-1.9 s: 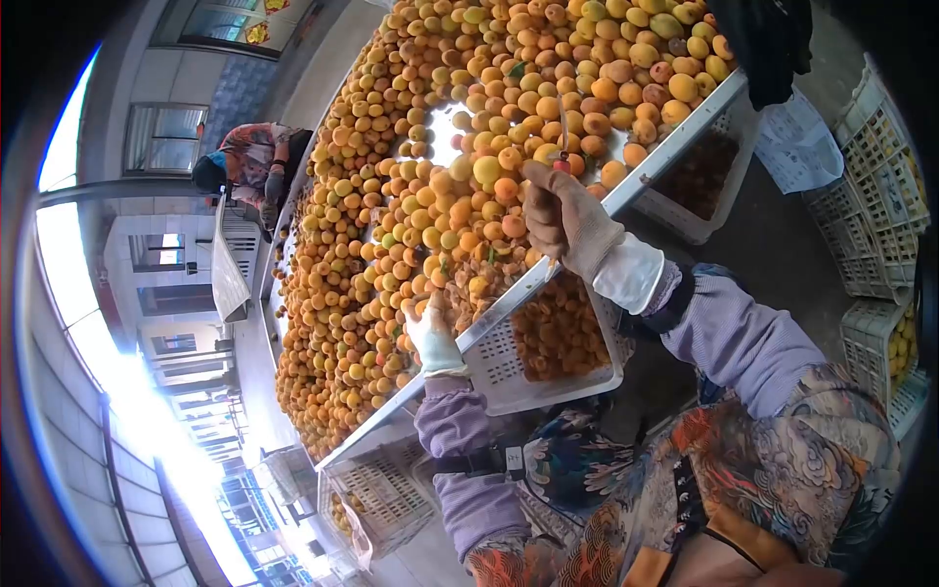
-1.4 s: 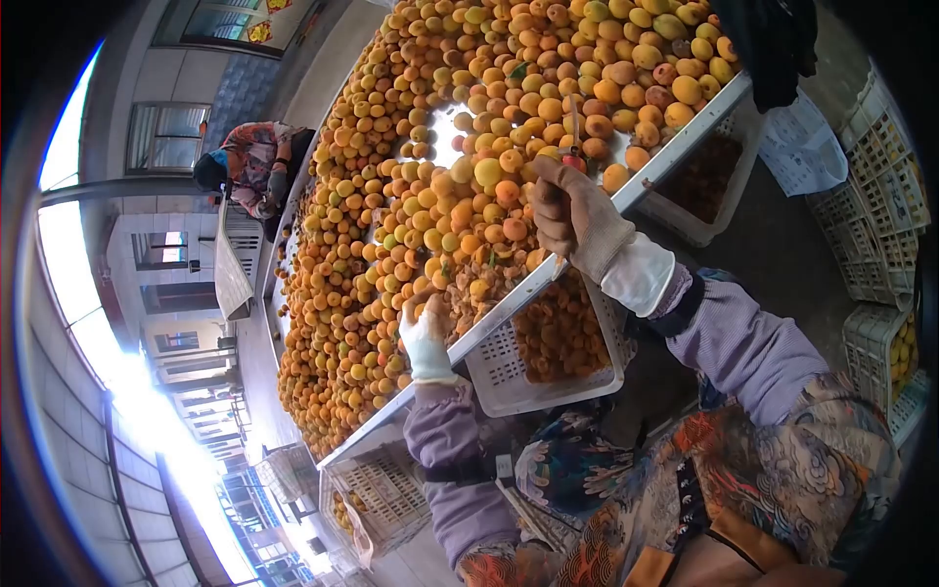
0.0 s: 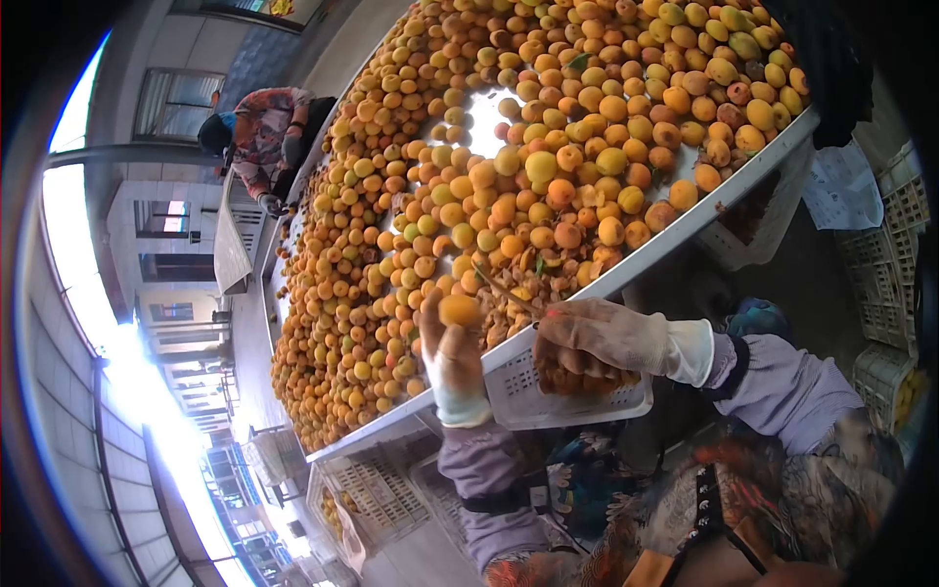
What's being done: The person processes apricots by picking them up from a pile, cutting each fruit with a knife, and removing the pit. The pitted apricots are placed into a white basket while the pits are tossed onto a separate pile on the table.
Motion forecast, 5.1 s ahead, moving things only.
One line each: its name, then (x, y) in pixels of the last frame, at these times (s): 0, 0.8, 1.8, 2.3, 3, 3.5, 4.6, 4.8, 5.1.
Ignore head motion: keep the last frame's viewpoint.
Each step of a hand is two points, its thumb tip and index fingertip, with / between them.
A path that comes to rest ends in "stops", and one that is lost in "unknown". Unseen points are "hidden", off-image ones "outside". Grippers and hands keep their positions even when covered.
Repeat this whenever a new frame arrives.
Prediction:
red-handled pitting knife: (540, 314) (527, 363) (589, 282) (615, 224) (536, 379) (537, 382) (543, 378) (541, 372) (545, 369)
yellow apricot: (459, 311) (505, 359) (592, 360) (579, 360) (508, 365) (510, 366) (524, 358) stops
left hand: (453, 328)/(441, 290) (493, 384)/(484, 337) (552, 354)/(594, 338) (539, 364)/(579, 331) (477, 384)/(489, 341) (486, 383)/(491, 339) (505, 373)/(536, 343) (507, 383)/(516, 337) (513, 368)/(515, 331)
right hand: (549, 325)/(548, 353) (546, 366)/(555, 400) (560, 292)/(566, 319) (597, 221)/(593, 260) (543, 386)/(559, 412) (544, 387)/(557, 414) (548, 379)/(557, 405) (548, 367)/(572, 403) (551, 369)/(569, 403)

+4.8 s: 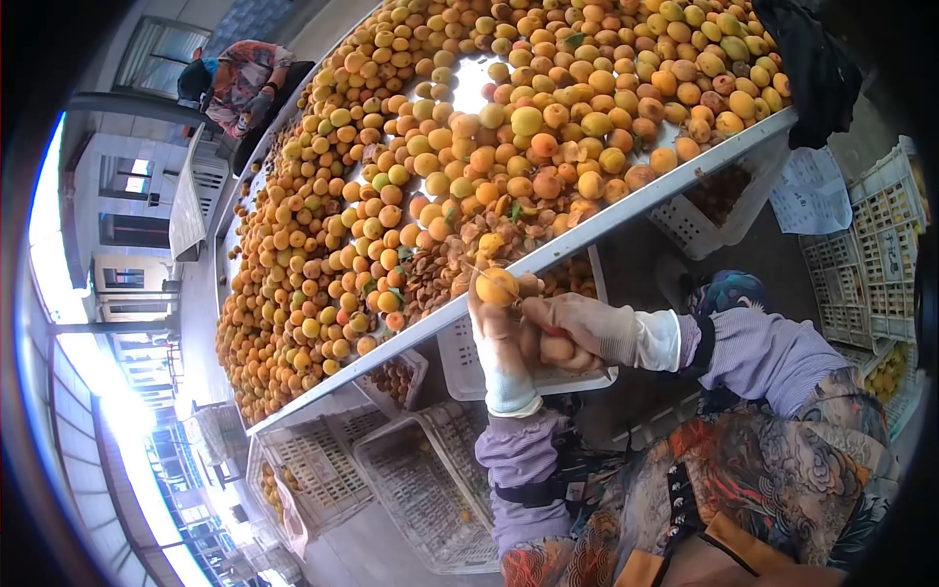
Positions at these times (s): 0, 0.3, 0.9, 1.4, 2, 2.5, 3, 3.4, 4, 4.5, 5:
red-handled pitting knife: (519, 307) (524, 305) (518, 319) (518, 340) (521, 316) (520, 314) (523, 302) (529, 258) (505, 276) (512, 284) (487, 302)
yellow apricot: (497, 288) (502, 288) (502, 299) (500, 317) (502, 295) (504, 293) (483, 297) (526, 301) hidden hidden hidden
left hand: (485, 311)/(493, 271) (491, 298)/(490, 268) (470, 304)/(510, 287) (458, 305)/(490, 283) (483, 304)/(514, 284) (490, 298)/(520, 286) (456, 308)/(491, 286) (543, 312)/(515, 276) (502, 308)/(513, 292) (502, 323)/(500, 301) (497, 328)/(506, 306)
right hand: (528, 301)/(552, 344) (531, 305)/(547, 345) (524, 318)/(539, 352) (524, 333)/(534, 375) (529, 321)/(537, 348) (526, 319)/(529, 347) (529, 296)/(534, 331) (514, 283)/(518, 283) (503, 294)/(512, 292) (499, 307)/(496, 306) (503, 312)/(511, 301)

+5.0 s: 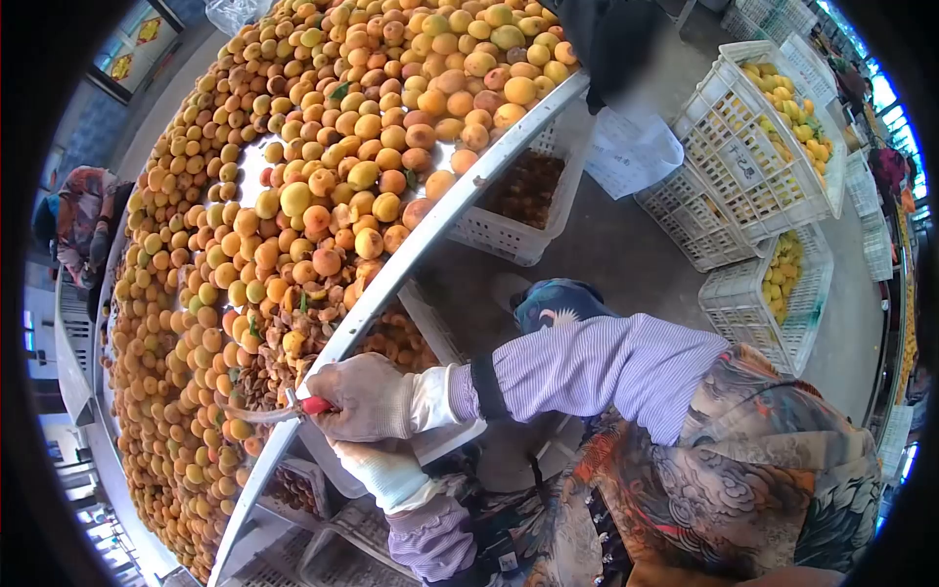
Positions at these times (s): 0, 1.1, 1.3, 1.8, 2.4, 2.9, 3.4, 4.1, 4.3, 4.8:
red-handled pitting knife: (301, 408) (288, 348) (288, 361) (299, 371) (304, 345) (326, 300) (367, 192) (316, 243) (309, 275) (305, 315)
yellow apricot: hidden (364, 445) (377, 437) (384, 439) (387, 432) (379, 414) (327, 379) (363, 413) hidden hidden
left hand: (323, 430)/(329, 401) (316, 443)/(356, 423) (331, 431)/(369, 412) (342, 419)/(364, 406) (344, 416)/(372, 406) (331, 411)/(370, 387) (317, 366)/(326, 356) (370, 405)/(365, 396) (314, 415)/(298, 406) (217, 337)/(196, 335)
right hand: (319, 413)/(324, 398) (285, 382)/(294, 393) (282, 395)/(311, 414) (284, 410)/(330, 428) (291, 382)/(323, 413) (312, 334)/(320, 349) (328, 203)/(342, 245) (306, 261)/(318, 271) (305, 288)/(311, 296) (309, 334)/(298, 322)

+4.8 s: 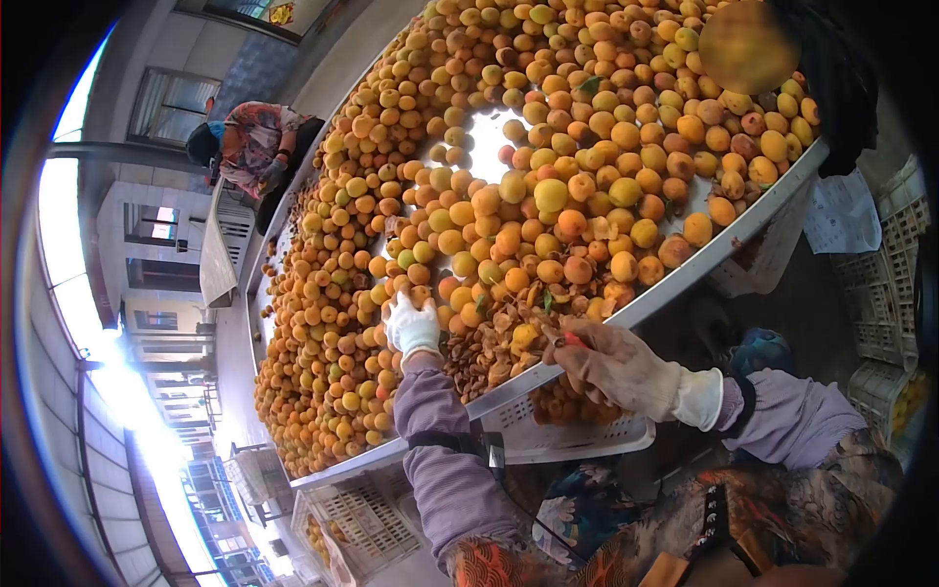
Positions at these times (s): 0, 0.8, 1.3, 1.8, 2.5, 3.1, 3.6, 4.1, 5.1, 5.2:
red-handled pitting knife: (566, 336) (551, 394) (558, 410) (554, 411) (557, 411) (551, 416) (547, 426) (548, 413) (551, 421) (550, 421)
orange apricot: (418, 296) (500, 383) (516, 400) (513, 405) (526, 403) (523, 404) (521, 419) (523, 403) (529, 405) (529, 409)
left hand: (428, 297)/(403, 289) (484, 400)/(480, 360) (513, 418)/(503, 379) (497, 421)/(503, 386) (519, 417)/(525, 379) (514, 422)/(514, 379) (519, 440)/(518, 392) (509, 422)/(527, 383) (502, 416)/(538, 383) (499, 420)/(528, 385)
right hand: (570, 358)/(554, 338) (561, 405)/(555, 411) (562, 427)/(557, 431) (559, 426)/(554, 428) (561, 425)/(558, 433) (553, 425)/(569, 444) (552, 432)/(571, 461) (554, 418)/(567, 444) (555, 426)/(569, 451) (555, 427)/(570, 452)

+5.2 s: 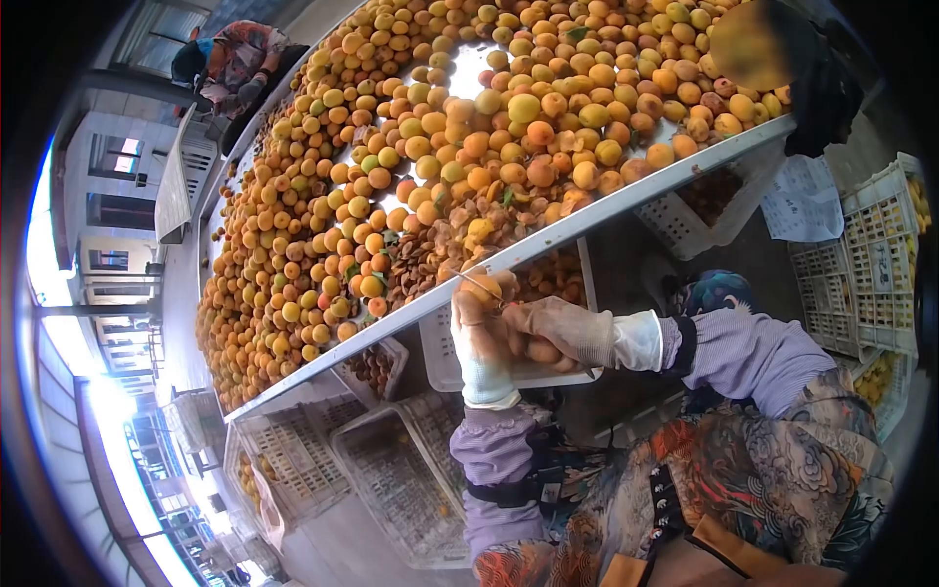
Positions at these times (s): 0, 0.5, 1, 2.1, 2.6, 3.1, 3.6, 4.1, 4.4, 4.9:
red-handled pitting knife: (503, 305) (501, 299) (520, 246) (512, 250) (503, 249) (479, 277) (483, 265) (470, 298) (474, 318) (487, 276)
orange apricot: (481, 293) (480, 290) (481, 292) (508, 292) hidden hidden hidden hidden hidden (498, 337)
left hand: (449, 297)/(481, 273) (455, 289)/(483, 268) (449, 298)/(488, 262) (521, 291)/(501, 271) (489, 292)/(499, 265) (479, 296)/(495, 285) (472, 298)/(487, 275) (491, 316)/(505, 316) (528, 344)/(524, 330) (473, 330)/(502, 325)
right hand: (508, 310)/(521, 345) (507, 308)/(520, 342) (520, 261)/(520, 298) (497, 272)/(507, 267) (498, 260)/(502, 265) (489, 295)/(496, 288) (487, 287)/(496, 286) (488, 309)/(489, 301) (493, 333)/(495, 325) (481, 291)/(481, 301)

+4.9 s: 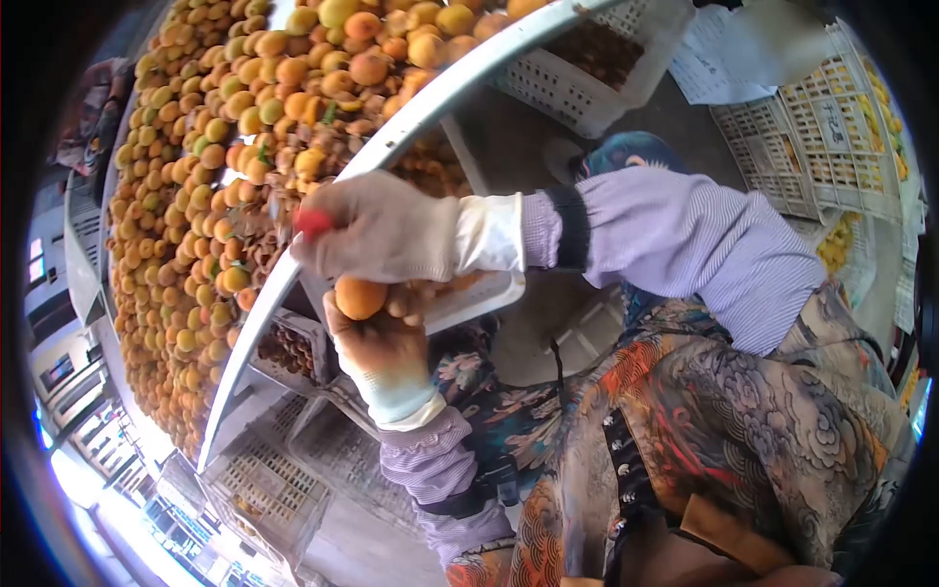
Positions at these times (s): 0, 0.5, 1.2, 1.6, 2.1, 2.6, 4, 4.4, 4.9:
red-handled pitting knife: (305, 223) (279, 82) (272, 76) (276, 226) (355, 286) (363, 283) (369, 271) (364, 265) (350, 268)
orange apricot: (359, 293) (392, 287) (374, 274) (308, 301) (294, 304) (302, 298) (301, 282) (322, 264) (323, 261)
left hand: (325, 296)/(358, 277) (393, 310)/(383, 253) (375, 314)/(363, 231) (294, 349)/(299, 253) (285, 354)/(277, 267) (292, 337)/(283, 263) (286, 310)/(297, 246) (285, 289)/(321, 229) (291, 286)/(327, 231)
right hand: (298, 248)/(314, 258) (240, 137)/(321, 207) (230, 142)/(330, 208) (289, 267)/(360, 298) (368, 307)/(426, 322) (368, 298)/(434, 314) (376, 286)/(391, 307) (371, 280)/(391, 301) (353, 273)/(398, 308)

